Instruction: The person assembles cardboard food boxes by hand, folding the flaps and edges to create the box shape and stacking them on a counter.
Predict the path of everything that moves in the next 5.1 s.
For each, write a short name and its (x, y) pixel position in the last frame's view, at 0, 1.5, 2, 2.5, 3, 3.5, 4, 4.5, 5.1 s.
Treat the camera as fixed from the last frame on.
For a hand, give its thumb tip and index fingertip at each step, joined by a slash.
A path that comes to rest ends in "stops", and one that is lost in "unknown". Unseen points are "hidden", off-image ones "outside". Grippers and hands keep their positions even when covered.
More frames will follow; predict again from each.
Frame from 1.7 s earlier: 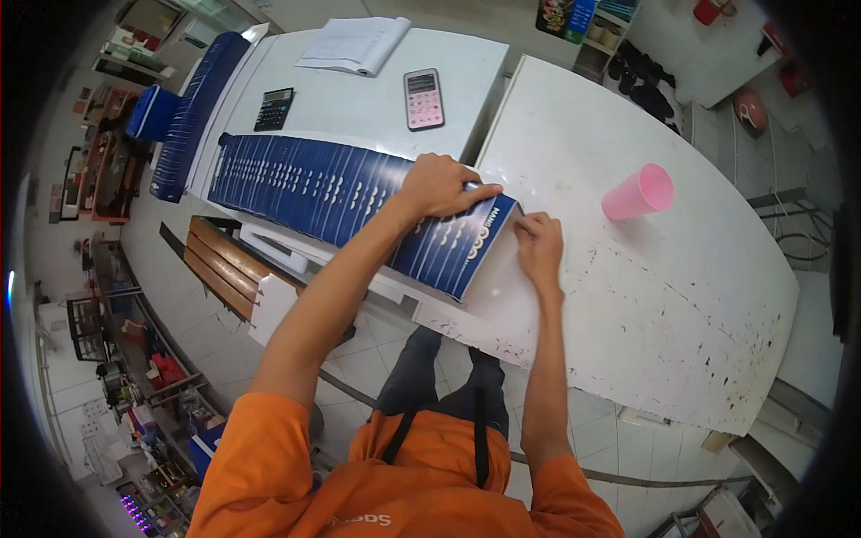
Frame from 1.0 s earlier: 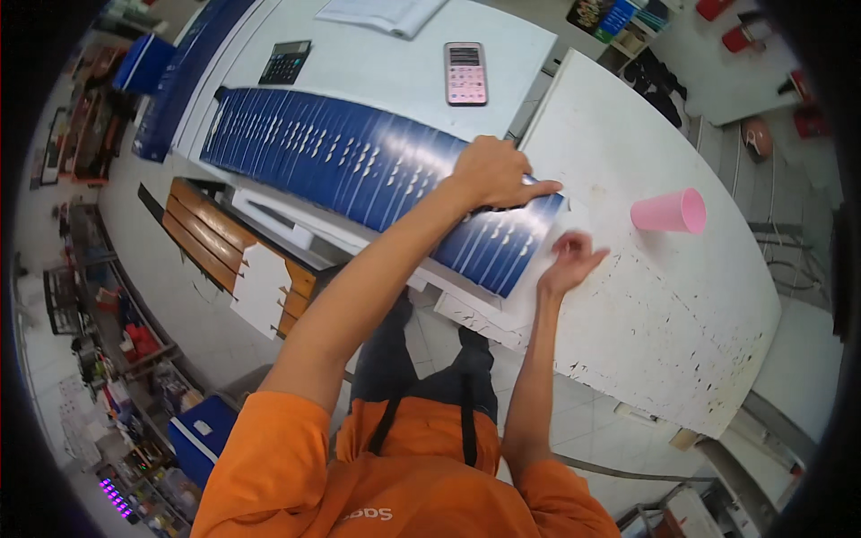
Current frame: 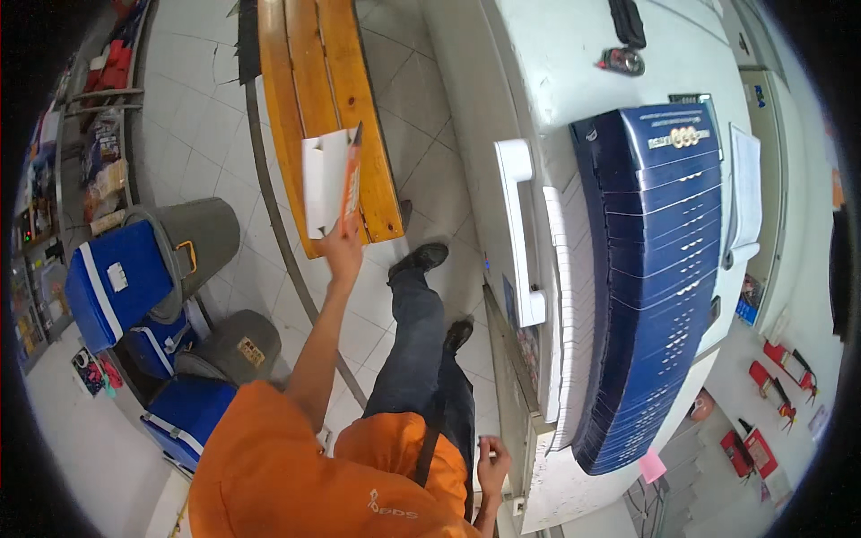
blue and orange cardboard food box: (332, 183) (259, 315) (473, 537) (437, 516) (378, 504) (390, 512) (407, 524) (434, 532) (386, 523)
left hand: (353, 220)/(350, 212) (224, 427)/(237, 397) (374, 519)/(340, 526) (426, 533)/(433, 518) outside/(390, 537) outside outside outside/(404, 528) (354, 509)/(369, 501)
right hand: (484, 439)/(481, 439) (503, 456)/(513, 438) outside outside outside outside outside outside outside

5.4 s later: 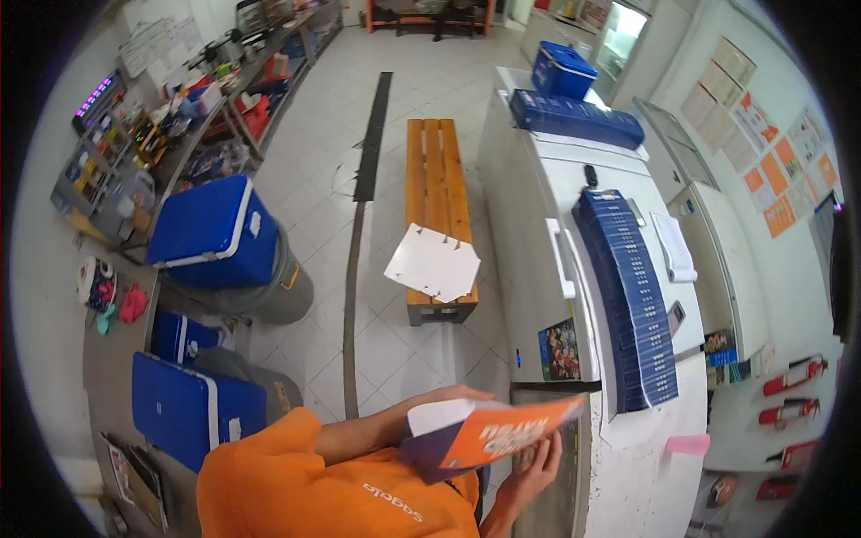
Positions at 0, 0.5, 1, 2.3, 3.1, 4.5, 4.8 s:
blue and orange cardboard food box: (478, 436) (540, 483) (625, 484) (663, 414) (663, 411) stops
left hand: (494, 403)/(504, 416) (561, 418)/(561, 417) (601, 446)/(612, 428) (670, 381)/(665, 374) (668, 392)/(659, 382) stops
right hand: (542, 443)/(535, 438) (547, 452)/(548, 446) (595, 491)/(610, 468) (613, 429)/(619, 420) (616, 423)/(624, 409) (657, 414)/(658, 405) (667, 395)/(667, 384)

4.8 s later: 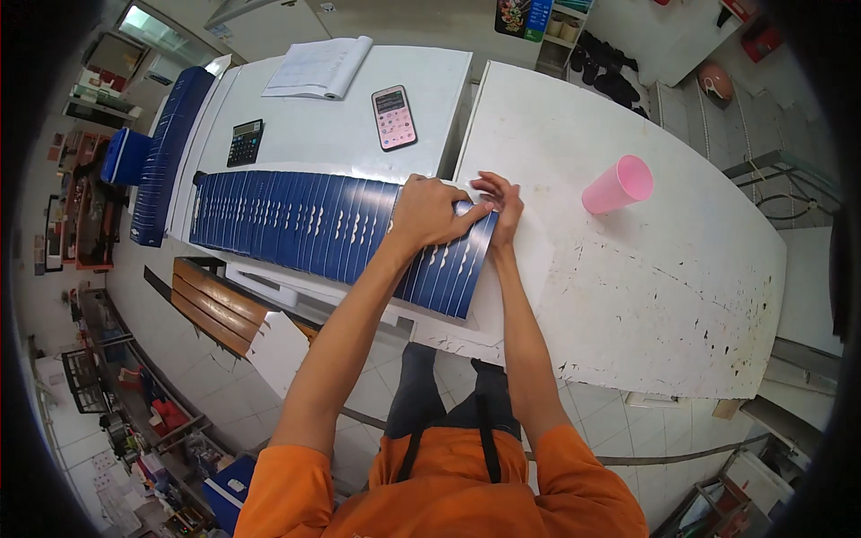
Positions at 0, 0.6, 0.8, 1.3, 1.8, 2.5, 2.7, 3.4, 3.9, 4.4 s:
blue and orange cardboard food box: (276, 350) (276, 350) (276, 350) (269, 359) (235, 410) (334, 482) (394, 479) (324, 510) (288, 525) (273, 531)
left hand: (492, 213)/(464, 207) (411, 201)/(398, 196) (253, 307)/(254, 309) (288, 341)/(291, 341) (237, 425)/(245, 421) (341, 475)/(328, 455) (380, 466)/(388, 453) (368, 516)/(367, 513) (301, 503)/(304, 488) (302, 508)/(307, 504)
right hand: (500, 189)/(484, 174) (570, 311)/(558, 316) (598, 401)/(590, 416) (518, 427)/(521, 442) (321, 368)/(321, 358) (370, 483)/(354, 486) (401, 484)/(391, 472) (397, 470)/(408, 428) (353, 524)/(328, 523) outside

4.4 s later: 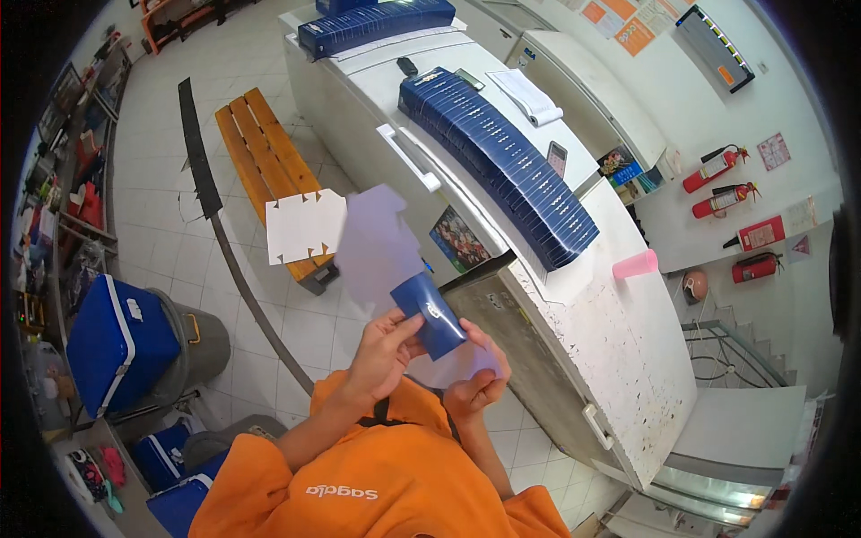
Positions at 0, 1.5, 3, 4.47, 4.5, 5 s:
blue and orange cardboard food box: (414, 299) (559, 306) (565, 227) (579, 263) stops
left hand: (412, 313)/(425, 310) (513, 265)/(506, 245) (522, 198)/(518, 202) (589, 234)/(575, 228) stops
right hand: (461, 360)/(464, 344) (553, 322)/(558, 309) (558, 270)/(557, 257) (553, 289)/(556, 278) (552, 289)/(555, 278) (559, 286)/(560, 273)

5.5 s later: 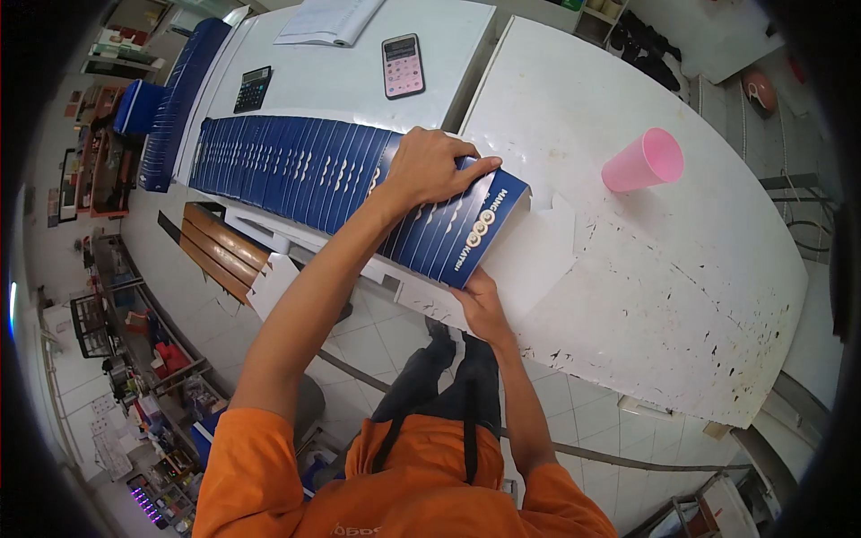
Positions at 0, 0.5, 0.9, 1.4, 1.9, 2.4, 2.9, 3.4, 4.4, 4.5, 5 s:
blue and orange cardboard food box: (494, 234) (490, 235) (484, 235) (479, 247) stops
blue and orange cardboard food box: (272, 284) (272, 284) (272, 284) (272, 284) (272, 284) (281, 335) (297, 429) (445, 483) (444, 498) (442, 491) (437, 472)
left hand: (499, 167)/(470, 164) (490, 166)/(471, 163) (497, 171)/(473, 166) (520, 174)/(501, 166) (263, 252)/(244, 261) (262, 346)/(267, 341) (272, 423)/(251, 398) (418, 482)/(427, 464) (438, 497)/(448, 476) (432, 494)/(446, 476) (429, 499)/(436, 477)
right hand: (456, 294)/(447, 273) (521, 205)/(519, 197) (556, 174)/(520, 150) (583, 244)/(560, 216) (514, 417)/(526, 418) (312, 293)/(318, 277) (311, 444)/(295, 438) (453, 512)/(466, 506) outside outside (468, 524)/(477, 519)

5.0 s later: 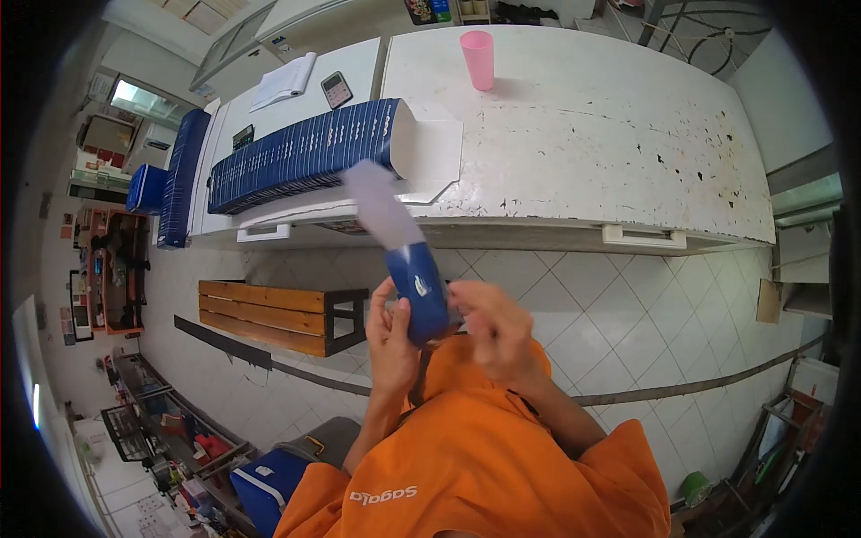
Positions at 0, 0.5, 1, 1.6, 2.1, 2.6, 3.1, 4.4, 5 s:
blue and orange cardboard food box: (409, 266) (426, 288) (380, 282) (374, 315) (389, 289) (442, 196) (446, 141) (432, 159) (433, 161)
left hand: (411, 300)/(412, 278) (389, 280)/(394, 258) (369, 256)/(401, 255) (361, 215)/(382, 223) (341, 258)/(349, 217) (399, 166)/(402, 164) (389, 100)/(386, 102) (401, 107)/(396, 109) (401, 105)/(397, 107)
right hand: (456, 308)/(454, 280) (431, 308)/(428, 278) (405, 295)/(391, 278) (403, 245)/(403, 241) (410, 285)/(411, 250) (507, 189)/(514, 180) (437, 183)/(432, 173) (426, 187)/(415, 172) (431, 191)/(419, 176)

